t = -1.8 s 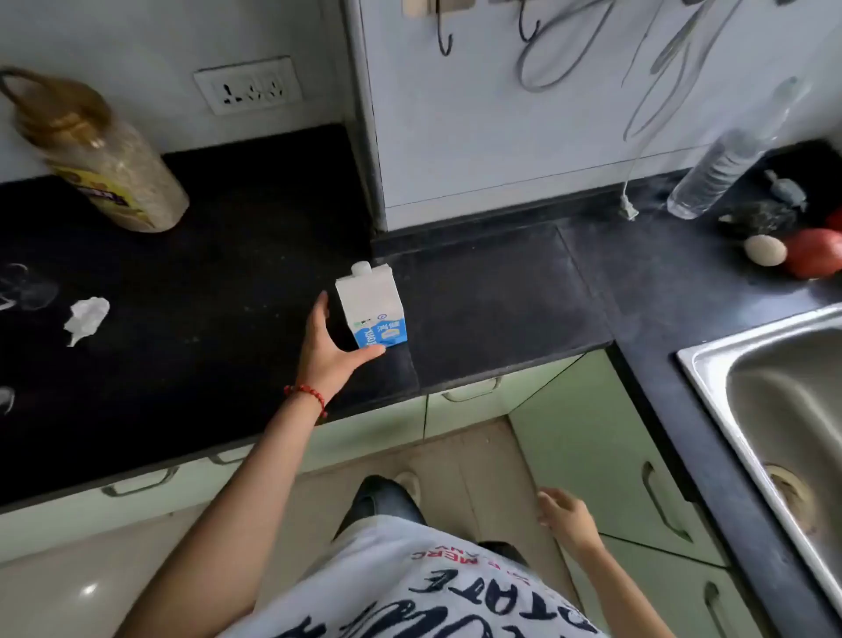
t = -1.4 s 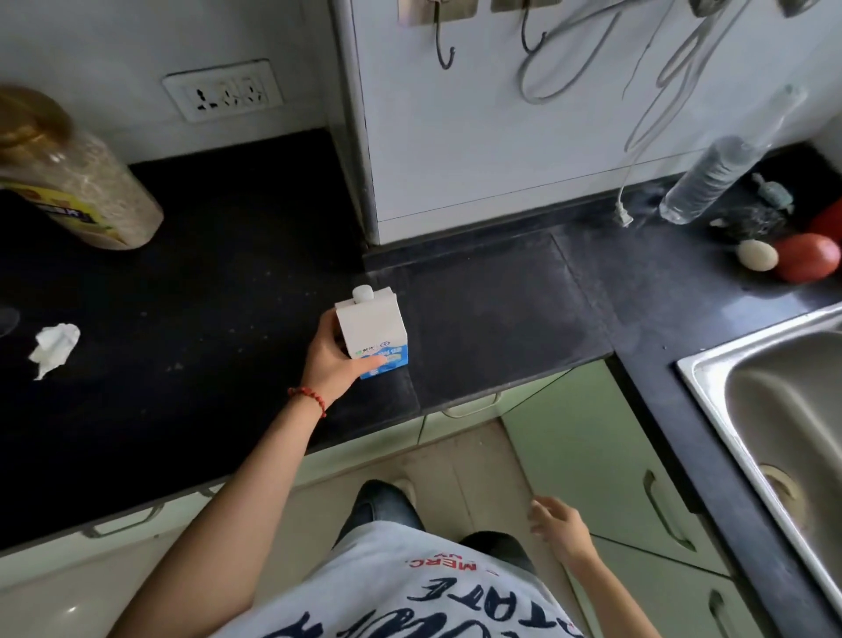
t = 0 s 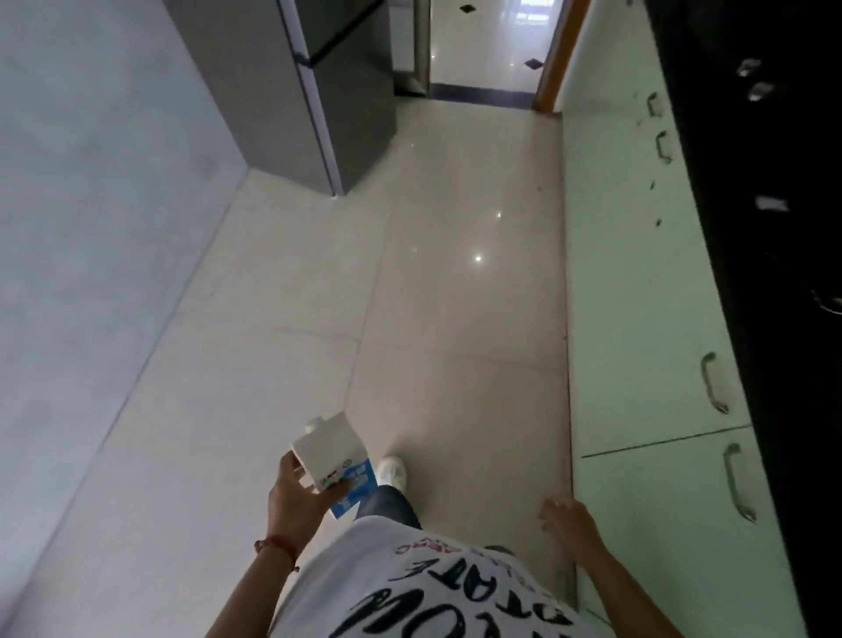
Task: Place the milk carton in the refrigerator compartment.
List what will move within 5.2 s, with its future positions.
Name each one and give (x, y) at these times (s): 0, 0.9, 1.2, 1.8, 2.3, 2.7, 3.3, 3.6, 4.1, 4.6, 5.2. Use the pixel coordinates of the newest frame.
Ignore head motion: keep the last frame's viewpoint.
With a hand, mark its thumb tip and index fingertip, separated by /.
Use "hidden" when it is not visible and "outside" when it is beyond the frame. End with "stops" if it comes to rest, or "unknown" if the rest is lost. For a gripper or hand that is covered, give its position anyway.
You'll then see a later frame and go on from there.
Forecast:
white and blue milk carton: (334, 462) (234, 228) (207, 164) (171, 9) outside outside outside outside outside outside outside
grey upper refrigerator door: (331, 21) (331, 21) (331, 21) (331, 21) (331, 21) (331, 21) outside outside outside outside outside
left hand: (347, 485)/(310, 452) (252, 252)/(219, 247) (229, 190)/(196, 188) (191, 49)/(171, 42) (218, 15)/(196, 8) outside outside outside outside outside outside
right hand: (546, 510)/(542, 513) (407, 249)/(406, 256) (348, 164)/(348, 170) (311, 108)/(313, 118) outside outside outside outside outside outside outside

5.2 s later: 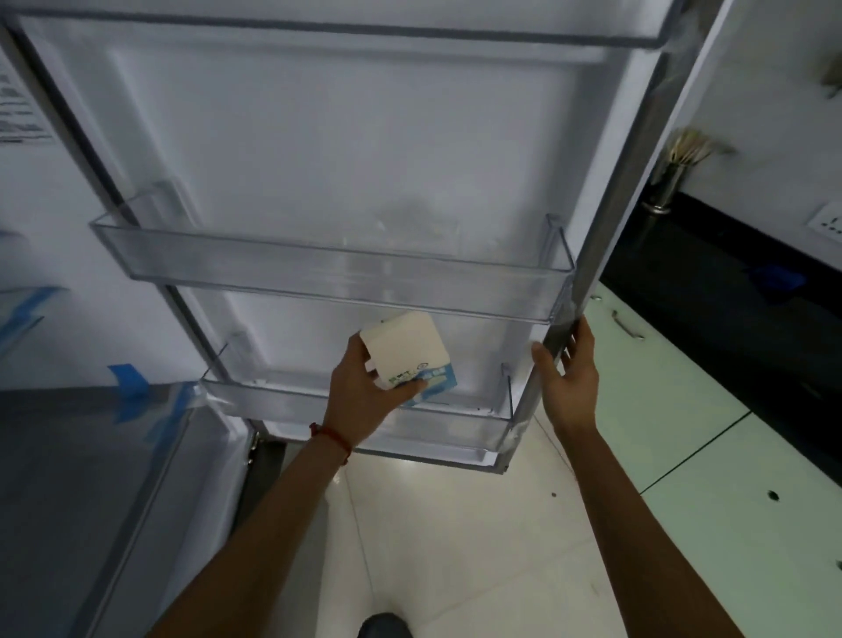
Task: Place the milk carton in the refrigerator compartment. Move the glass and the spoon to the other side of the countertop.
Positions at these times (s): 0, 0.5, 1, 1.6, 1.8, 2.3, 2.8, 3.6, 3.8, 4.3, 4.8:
white and blue milk carton: (409, 357) (424, 316) (406, 552) (406, 552) (406, 552) (406, 552) (406, 552) hidden hidden hidden hidden
grey upper refrigerator door: (375, 230) (381, 224) (374, 228) (393, 265) (390, 281) (331, 330) (82, 423) outside outside outside hidden
left hand: (421, 389)/(393, 340) (432, 377)/(422, 328) (422, 390)/(405, 395) (353, 478)/(328, 468) (296, 556)/(271, 521) unknown
right hand: (533, 342)/(574, 313) (529, 303)/(560, 285) (532, 308)/(561, 288) (596, 383)/(566, 378) (567, 455)/(554, 462) outside/(410, 601) outside outside outside outside unknown

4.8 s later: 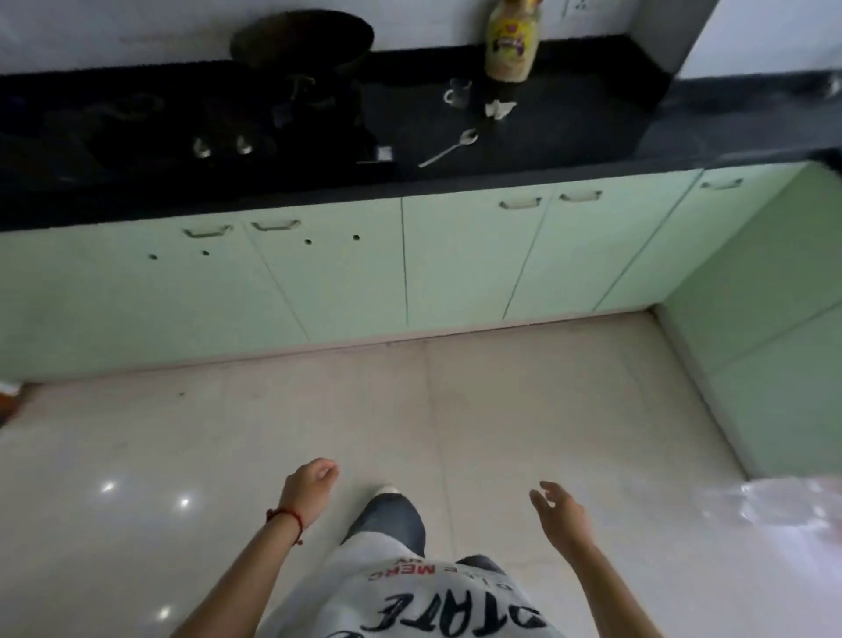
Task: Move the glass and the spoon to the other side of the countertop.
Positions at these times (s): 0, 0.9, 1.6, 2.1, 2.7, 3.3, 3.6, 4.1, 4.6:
metal spoon: (451, 147) (451, 147) (451, 147) (449, 150) (496, 117) (512, 109) (512, 104) (511, 121) (452, 212)
small clear glass with handle: (458, 93) (458, 93) (458, 93) (458, 93) (458, 93) (464, 95) (463, 97) (459, 147) (450, 288)
left hand: (337, 471)/(339, 474) (476, 236)/(480, 241) (464, 189)/(459, 190) (435, 164)/(432, 164) (448, 97)/(442, 99) (458, 94)/(454, 100) (458, 98)/(458, 103) (460, 160)/(466, 157) (461, 297)/(467, 296)
right hand: (532, 493)/(539, 486) (599, 304)/(599, 310) (529, 134)/(522, 137) (467, 134)/(465, 137) (516, 110)/(512, 105) (534, 107)/(531, 95) (526, 100)/(524, 91) (503, 106)/(504, 96) (429, 191)/(429, 185)

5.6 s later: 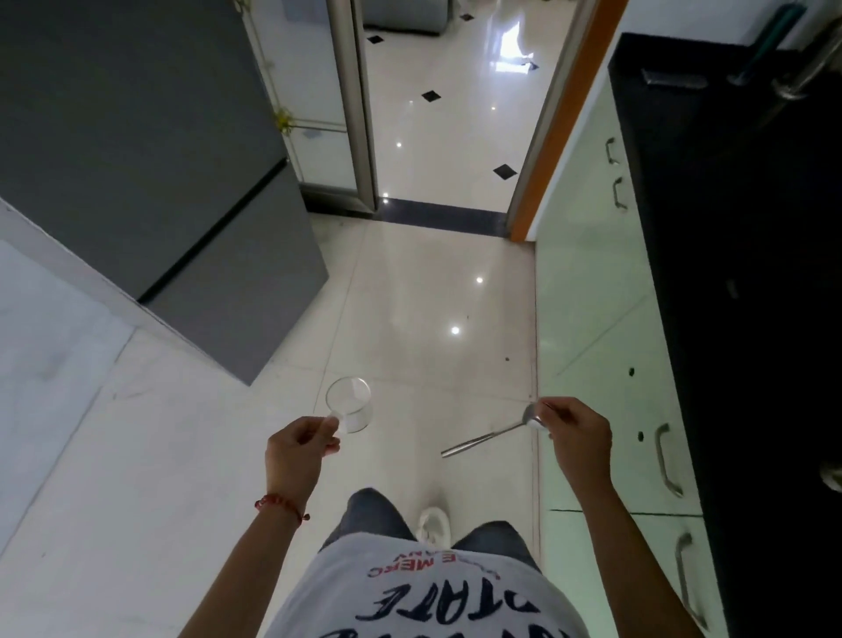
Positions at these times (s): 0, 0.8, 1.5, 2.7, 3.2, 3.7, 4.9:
metal spoon: (495, 434) (471, 188) (541, 91) (701, 99) (726, 111) (739, 107) outside
small clear glass with handle: (349, 404) (387, 119) (475, 61) (724, 59) (787, 99) (801, 105) (798, 102)
left hand: (334, 419)/(337, 426) (375, 131)/(377, 130) (464, 68)/(466, 67) (711, 58)/(713, 53) (780, 91)/(775, 100) (789, 102)/(785, 108) (738, 108)/(758, 103)
right hand: (539, 408)/(534, 402) (504, 171)/(504, 164) (571, 77)/(570, 70) (742, 98)/(748, 97) (764, 114)/(772, 115) (775, 112)/(786, 104) outside

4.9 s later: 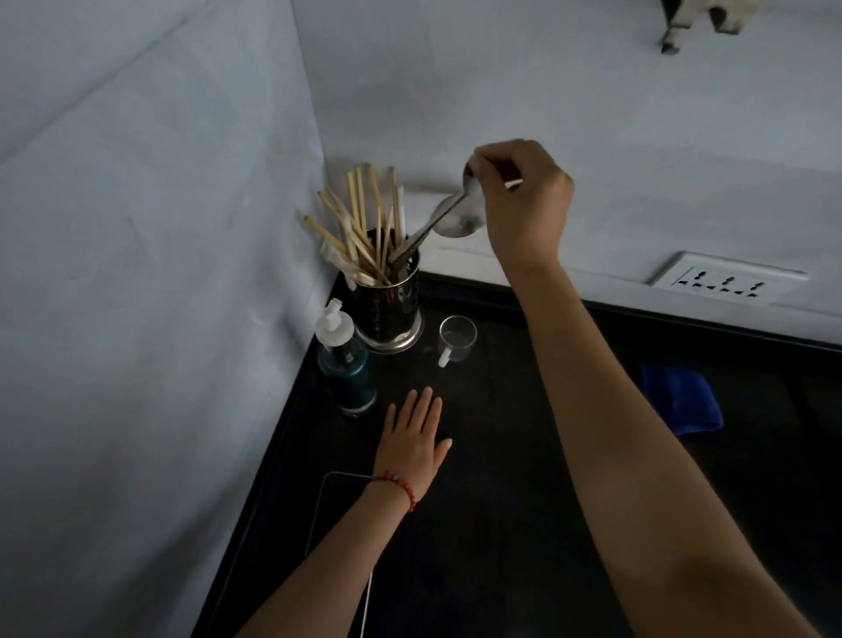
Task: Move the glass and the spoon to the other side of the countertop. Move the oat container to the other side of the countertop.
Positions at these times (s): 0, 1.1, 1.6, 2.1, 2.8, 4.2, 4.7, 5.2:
metal spoon: (437, 220) (397, 251) hidden hidden hidden hidden hidden hidden
left hand: (447, 434)/(436, 391) (509, 486)/(505, 454) outside outside outside outside outside outside
right hand: (482, 163)/(474, 163) (642, 542)/(661, 516) outside outside unknown

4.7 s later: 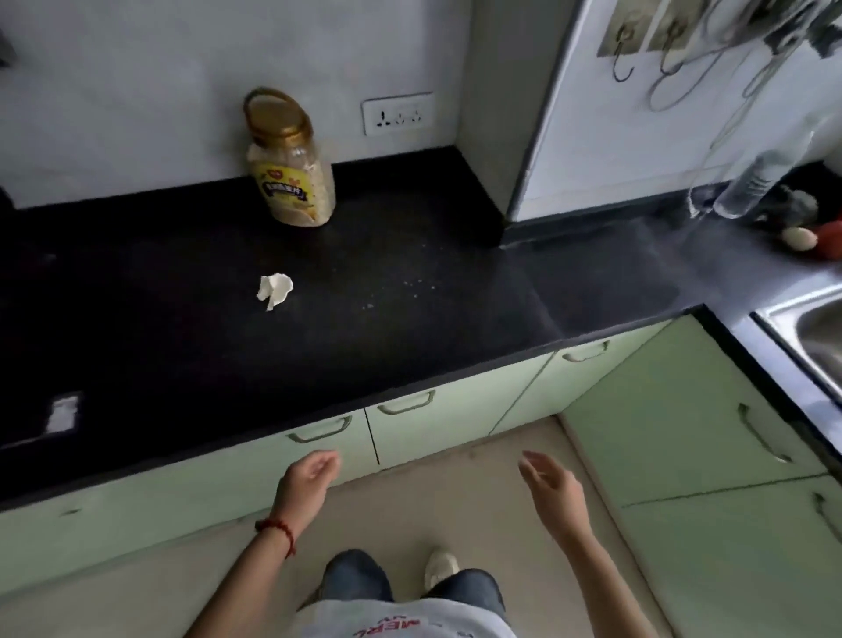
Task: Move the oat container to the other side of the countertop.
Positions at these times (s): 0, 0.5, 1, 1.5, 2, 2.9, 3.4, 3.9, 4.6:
oat container with gold lid and yellow label: (289, 168) (289, 168) (289, 168) (290, 171) (296, 178) (287, 186) (189, 372) outside outside
left hand: (337, 462)/(344, 456) (271, 375)/(277, 364) (248, 210)/(237, 202) (280, 195)/(257, 164) (288, 206)/(269, 173) (273, 172)/(246, 175) (184, 381)/(129, 391) outside unknown
right hand: (520, 463)/(517, 457) (416, 316)/(414, 311) (338, 205)/(353, 193) (297, 192)/(319, 158) (303, 196)/(312, 149) (296, 174)/(299, 168) (202, 358)/(183, 336) outside unknown

